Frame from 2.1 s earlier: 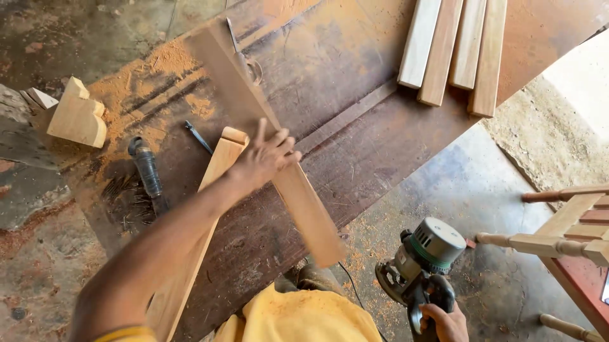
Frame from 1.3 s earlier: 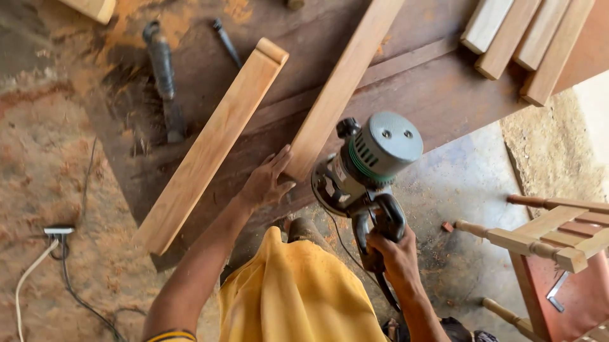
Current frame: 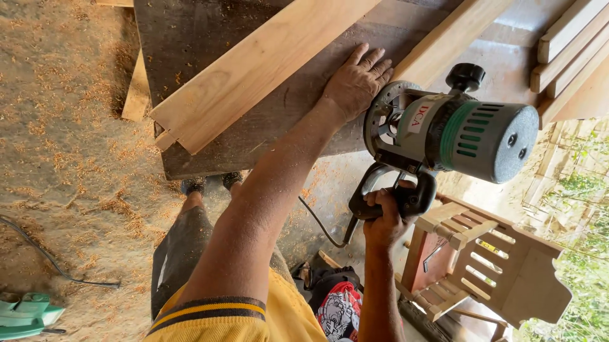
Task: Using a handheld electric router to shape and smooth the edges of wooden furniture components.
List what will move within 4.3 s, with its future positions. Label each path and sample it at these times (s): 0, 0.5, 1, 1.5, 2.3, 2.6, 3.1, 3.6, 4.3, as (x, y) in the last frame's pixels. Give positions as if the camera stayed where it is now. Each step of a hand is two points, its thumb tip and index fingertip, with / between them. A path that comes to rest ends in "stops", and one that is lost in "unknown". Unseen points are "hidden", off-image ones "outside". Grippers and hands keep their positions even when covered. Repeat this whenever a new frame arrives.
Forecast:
green and grey electric router: (449, 138) (452, 129) (465, 112) (477, 92) (500, 68) (520, 53) (547, 27) (566, 8) outside
wooden slat with tenon: (447, 40) (453, 39) (471, 28) (495, 6) (508, 2) outside (489, 1) (486, 1) outside
left hand: (380, 87)/(391, 68) (373, 87)/(389, 70) (378, 120)/(387, 74) (393, 124)/(382, 75) (398, 108)/(391, 58) (397, 102)/(392, 54) (394, 102)/(393, 54) (395, 92)/(390, 54) (391, 90)/(382, 51)
right hand: (382, 196)/(401, 183) (386, 187)/(406, 173) (402, 165)/(418, 156) (412, 148)/(431, 136) (433, 123)/(449, 112) (449, 108)/(467, 96) (472, 85)/(493, 73) (494, 63)/(510, 57) (534, 18)/(551, 10)

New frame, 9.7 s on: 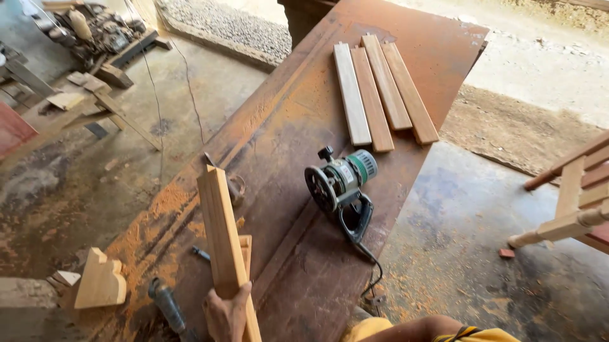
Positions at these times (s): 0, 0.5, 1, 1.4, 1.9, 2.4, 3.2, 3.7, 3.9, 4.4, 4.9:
green and grey electric router: (343, 185) (343, 185) (343, 185) (343, 185) (343, 185) (338, 180) (336, 182) (331, 180) (328, 182) (333, 179) (317, 210)
wooden slat with tenon: (222, 233) (297, 189) (321, 96) stops
wooden plank with rounded end: (249, 309) (257, 299) (241, 336) (239, 339) (242, 341) outside outside outside outside outside outside
left hand: (245, 297)/(217, 300) (252, 277)/(237, 273) outside outside outside outside outside outside outside outside outside

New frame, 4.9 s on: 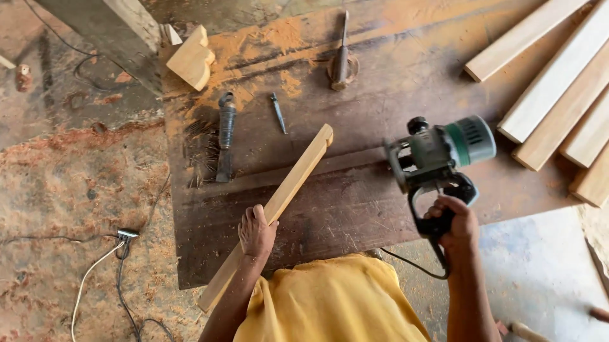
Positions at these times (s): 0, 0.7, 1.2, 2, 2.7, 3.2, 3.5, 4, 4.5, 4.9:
green and grey electric router: (438, 160) (326, 164) (254, 146) (205, 152) (208, 155) (211, 154) (217, 149) (230, 138) (241, 130) (243, 128)
wooden plank with rounded end: (271, 211) (269, 211) (291, 165) (260, 236) (255, 231) (261, 232) (263, 231) (266, 222) (268, 220) (269, 217)
left hand: (277, 223)/(259, 207) (274, 223)/(263, 212) (288, 168)/(290, 161) (300, 152)/(291, 149) (292, 176)/(279, 163) (289, 182)/(284, 173) (289, 184)/(283, 172) (290, 184)/(285, 174) (292, 187)/(285, 174) (294, 189)/(286, 173)
right hand: (443, 198)/(445, 197) (373, 218)/(383, 202) (329, 220)/(341, 202) (303, 199)/(316, 180) (304, 197)/(313, 182) (304, 196)/(313, 183) (308, 193)/(316, 179) (317, 181)/(324, 166) (323, 172)/(331, 159) (324, 169)/(331, 155)

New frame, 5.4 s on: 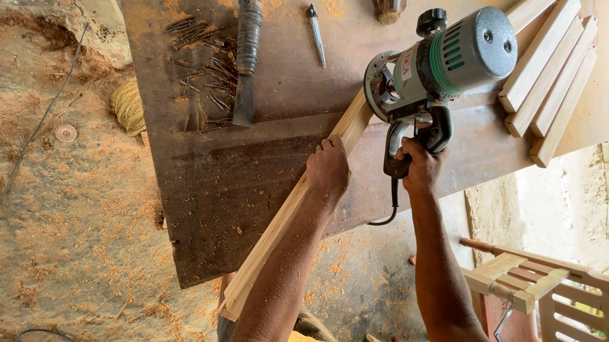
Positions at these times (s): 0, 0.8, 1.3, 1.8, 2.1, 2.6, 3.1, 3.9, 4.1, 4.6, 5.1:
green and grey electric router: (436, 74) (439, 60) (435, 49) (433, 51) (430, 55) (458, 43) (494, 173) (499, 250) (497, 262) (466, 216) (440, 168)
wooden plank with rounded end: (300, 195) (299, 195) (297, 191) (296, 190) (293, 190) (317, 140) (251, 182) (338, 132) (374, 101) (342, 59) (347, 81)
left hand: (338, 160)/(330, 140) (337, 161)/(329, 142) (338, 160)/(329, 142) (333, 157)/(330, 147) (331, 158)/(328, 150) (316, 152)/(300, 136) (297, 174)/(269, 125) (355, 161)/(365, 159) (371, 134)/(379, 132) (376, 124)/(374, 119) (403, 152)/(378, 131)
right hand: (407, 141)/(419, 126) (410, 129)/(421, 114) (404, 122)/(415, 105) (400, 120)/(412, 101) (394, 123)/(407, 104) (427, 112)/(437, 99) (486, 229)/(486, 211) (485, 307)/(490, 288) (473, 315)/(480, 297) (438, 273)/(446, 260) (401, 211)/(415, 201)

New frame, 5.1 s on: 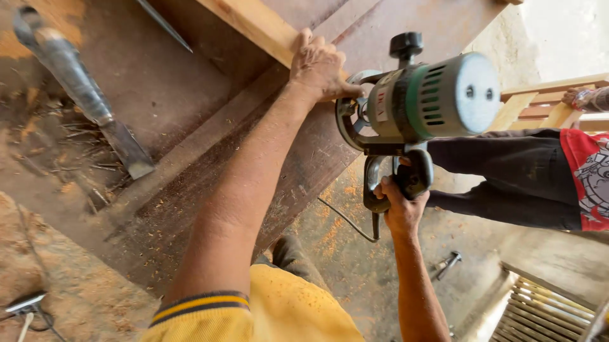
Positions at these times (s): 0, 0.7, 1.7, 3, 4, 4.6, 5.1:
green and grey electric router: (417, 112) (415, 99) (412, 94) (418, 84) (406, 67) (400, 67) (401, 60)
wooden plank with rounded end: (262, 27) (287, 48) (273, 42) (278, 49) outside (221, 1) outside
left hand: (368, 97)/(331, 74) (369, 88)/(336, 75) (365, 84)/(341, 57) (301, 74)/(291, 23) (299, 73)/(289, 22) (291, 56)/(290, 10) (291, 55)/(288, 14)
right hand: (385, 183)/(398, 162) (379, 175)/(395, 158) (381, 171)/(395, 153) (384, 162)/(396, 144) (371, 150)/(384, 131) (364, 153)/(377, 133) (365, 149)/(376, 128)

